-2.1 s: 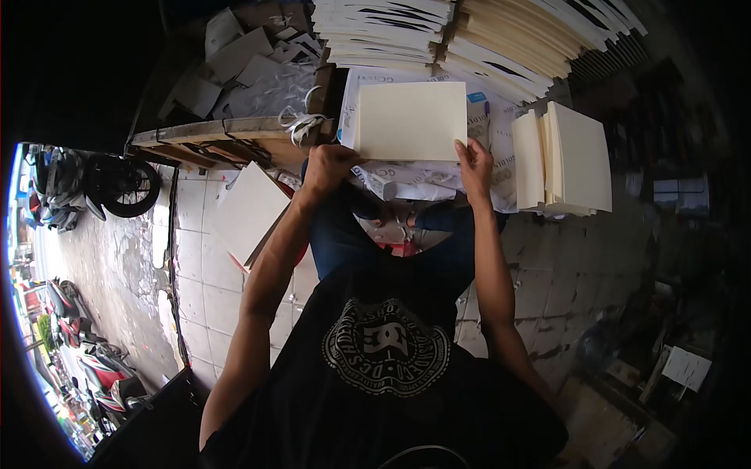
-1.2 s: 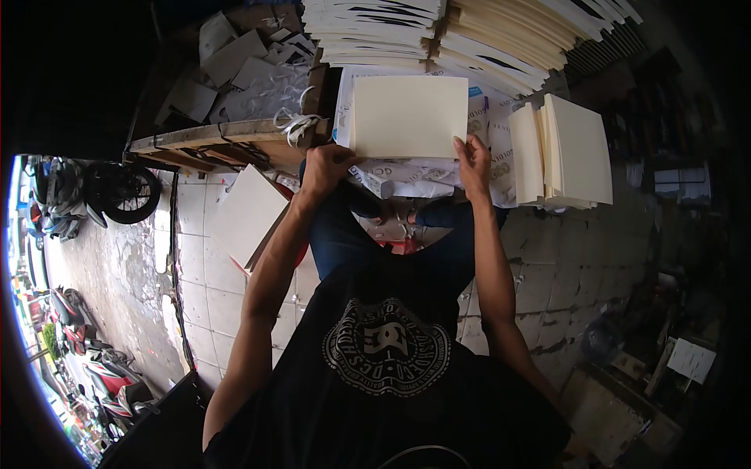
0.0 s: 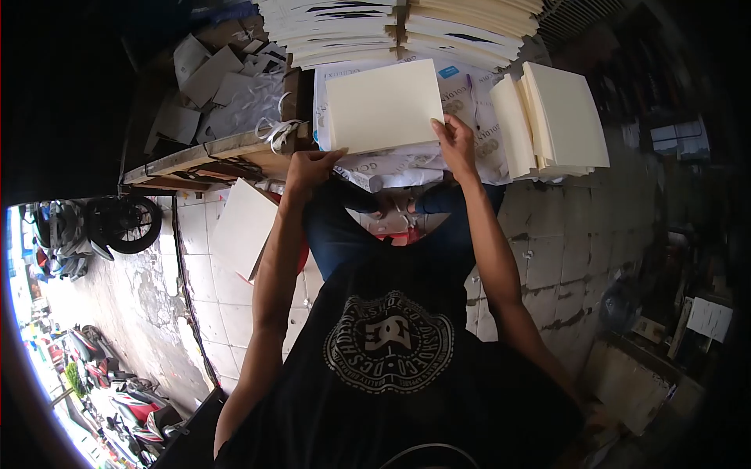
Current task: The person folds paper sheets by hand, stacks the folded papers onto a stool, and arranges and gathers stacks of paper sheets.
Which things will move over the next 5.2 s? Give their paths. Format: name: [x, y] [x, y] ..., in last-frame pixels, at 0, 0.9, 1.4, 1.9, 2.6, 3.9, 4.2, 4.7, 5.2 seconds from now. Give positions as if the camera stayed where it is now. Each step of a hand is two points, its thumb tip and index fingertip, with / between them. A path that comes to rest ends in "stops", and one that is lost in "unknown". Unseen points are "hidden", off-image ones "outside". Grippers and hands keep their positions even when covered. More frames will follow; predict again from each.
cream paper sheet: hidden hidden hidden hidden hidden [567, 116] [574, 118] [531, 208] [417, 236]
cream book block: hidden hidden hidden [440, 115] [404, 121] [390, 119] stops
left hand: [344, 151]/[337, 162] [340, 152]/[340, 163] [340, 152]/[339, 163] [340, 152]/[341, 162] [329, 143]/[331, 155] [289, 151]/[283, 142] [311, 149]/[302, 133] [503, 267]/[491, 198] [416, 204]/[421, 189]
right hand: [435, 123]/[434, 121] [437, 125]/[445, 128] [437, 125]/[446, 129] [388, 148]/[401, 116] [359, 167]/[365, 112] [607, 144]/[605, 150] [624, 148]/[623, 149] [556, 198]/[555, 191] [429, 208]/[427, 200]

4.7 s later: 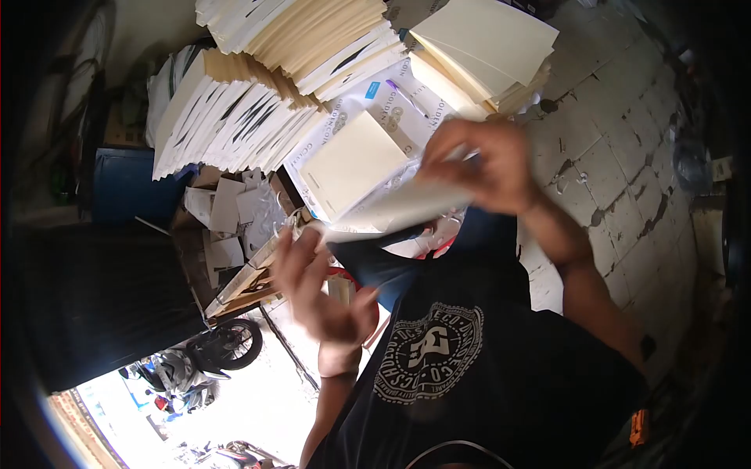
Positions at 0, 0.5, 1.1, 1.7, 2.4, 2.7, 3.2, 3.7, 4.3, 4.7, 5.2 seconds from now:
cream paper sheet: [405, 205] [402, 257] [412, 174] [323, 158] [347, 162] [348, 163] [349, 165] [346, 166] stops
left hand: [378, 284]/[323, 245] [389, 232]/[381, 219] [246, 233]/[242, 232] [302, 199]/[313, 206] [320, 196]/[318, 209] [321, 196]/[318, 210] [321, 194]/[318, 208] [320, 196]/[318, 209] [323, 216]/[322, 217] [322, 218]/[321, 221] [330, 223]/[322, 221]
right hand: [428, 174]/[426, 166] [399, 229]/[395, 223] [492, 165]/[485, 152] [378, 143]/[387, 143] [389, 150]/[397, 144] [390, 151]/[398, 144] [391, 152]/[399, 144] [401, 171]/[390, 155] [394, 169]/[385, 154] stops

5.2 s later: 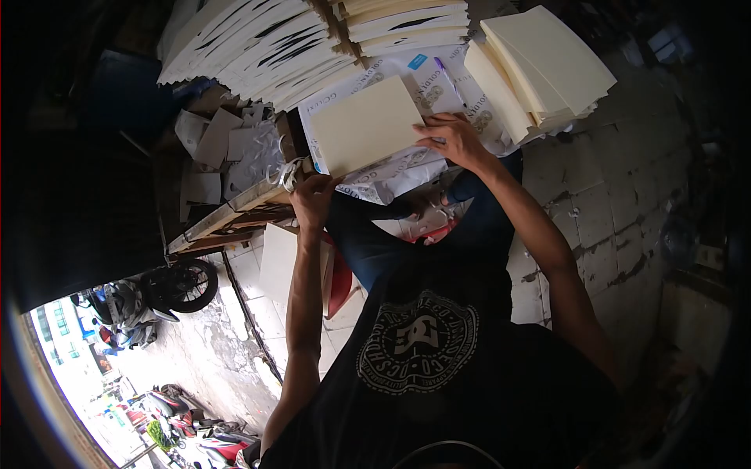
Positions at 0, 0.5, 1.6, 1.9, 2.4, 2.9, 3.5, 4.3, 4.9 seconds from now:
cream paper sheet: [367, 127] [367, 127] [371, 126] [370, 123] [308, 109] [263, 250] [271, 257] [282, 266] [282, 266]
cream paper sheet: hidden hidden hidden hidden hidden hidden [555, 57] [418, 243] [493, 162]
cream book block: hidden hidden [384, 130] [376, 123] [305, 111] [269, 252] [279, 259] [291, 267] [291, 267]
left hand: [336, 180]/[327, 177] [336, 180]/[328, 176] [332, 171]/[315, 171] [382, 161]/[377, 128] [263, 133]/[260, 122] [278, 274]/[273, 267] [285, 236]/[271, 226] [420, 209]/[413, 202] [240, 163]/[237, 163]

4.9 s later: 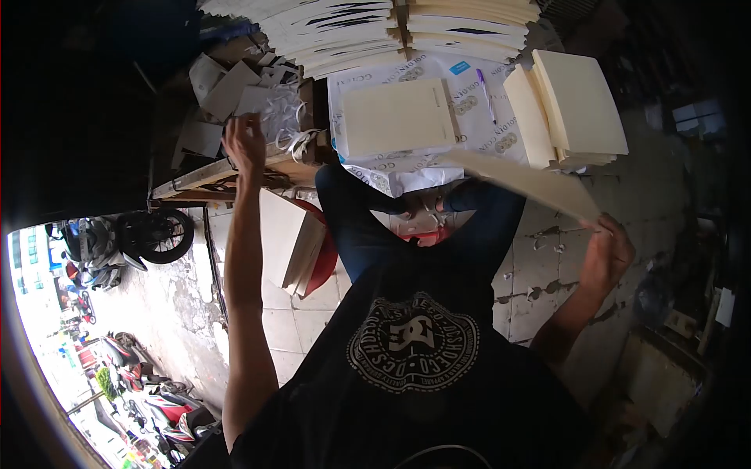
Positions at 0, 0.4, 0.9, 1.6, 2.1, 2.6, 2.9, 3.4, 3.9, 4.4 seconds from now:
cream paper sheet: [523, 185] [432, 112] [394, 108] [394, 111] [395, 111] [392, 111] [395, 113] [395, 113] [399, 114] [374, 105]
cream book block: [398, 117] [398, 117] [398, 117] [398, 117] [398, 117] [398, 117] [398, 117] [398, 117] [398, 117] [377, 111]
left hand: [258, 118]/[254, 118] [344, 145]/[338, 144] [354, 161]/[345, 157] [351, 161]/[346, 157] [354, 154]/[353, 159] [354, 154]/[352, 164] [356, 154]/[354, 165] [356, 154]/[353, 166] [355, 155]/[356, 161] [329, 134]/[339, 136]
right hand: [593, 231]/[596, 214] [497, 124]/[499, 121] [445, 117]/[450, 116] [442, 121]/[446, 120] [442, 122]/[447, 120] [443, 124]/[453, 127] [442, 124]/[452, 128] [442, 128]/[453, 129] [381, 175]/[404, 141] [372, 114]/[379, 99]

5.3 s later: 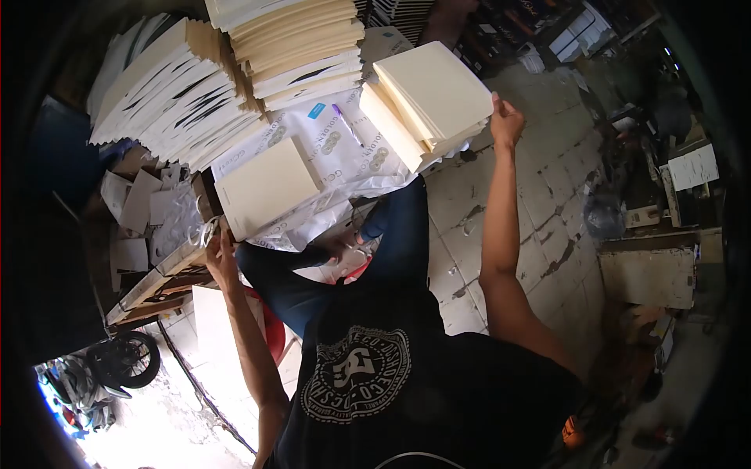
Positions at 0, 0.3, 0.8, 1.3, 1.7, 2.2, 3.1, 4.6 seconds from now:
cream paper sheet: [435, 88] [444, 83] [341, 269] [325, 283] [328, 286] [348, 174] [262, 184] [262, 188]
left hand: [222, 234]/[217, 235] [199, 239]/[188, 233] [328, 234]/[322, 216] [318, 245]/[307, 231] [325, 251]/[312, 240] [148, 226]/[125, 239] [234, 220]/[229, 231] [235, 220]/[229, 229]
right hand: [494, 93]/[491, 101] [509, 83]/[509, 87] [353, 214]/[349, 212] [324, 241]/[317, 237] [321, 247]/[317, 240] [482, 208]/[456, 162] [305, 185]/[315, 180] [312, 200]/[304, 181]

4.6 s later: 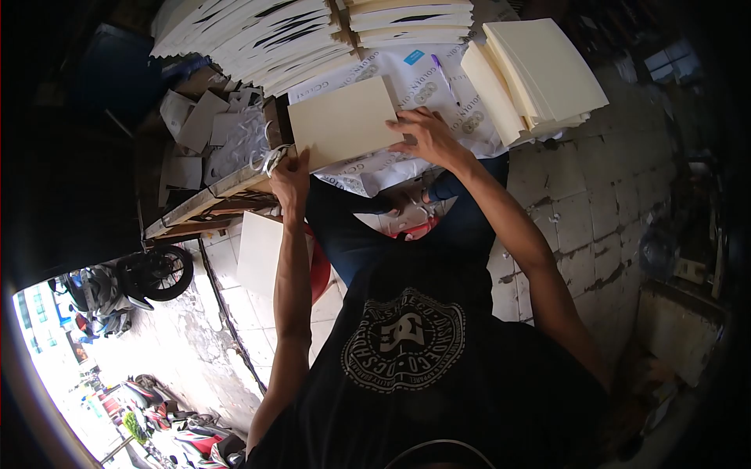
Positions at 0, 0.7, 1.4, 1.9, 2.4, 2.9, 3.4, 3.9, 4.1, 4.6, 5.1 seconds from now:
cream paper sheet: [344, 123] [343, 124] [342, 125] [341, 125] [343, 124] [340, 114] hidden hidden hidden [239, 264] [252, 263]
cream book block: [342, 126] [342, 126] [342, 126] [342, 126] [342, 126] [342, 119] [339, 182] [318, 267] [299, 272] [231, 271] [247, 268]
left hand: [307, 151]/[298, 160] [310, 177]/[302, 171] [308, 175]/[304, 172] [301, 165]/[305, 181] [309, 165]/[313, 189] [294, 149]/[299, 171] [353, 184]/[352, 158] [336, 271]/[325, 256] [314, 286]/[305, 274] [254, 312]/[249, 310] [278, 311]/[270, 305]
right hand: [397, 147]/[392, 126] [396, 147]/[391, 124] [395, 147]/[391, 125] [374, 165]/[364, 133] [354, 188]/[358, 149] [388, 143]/[378, 122] [371, 183]/[368, 162] [350, 255]/[352, 237] [319, 252]/[325, 237] [272, 236]/[257, 238] [287, 233]/[274, 233]

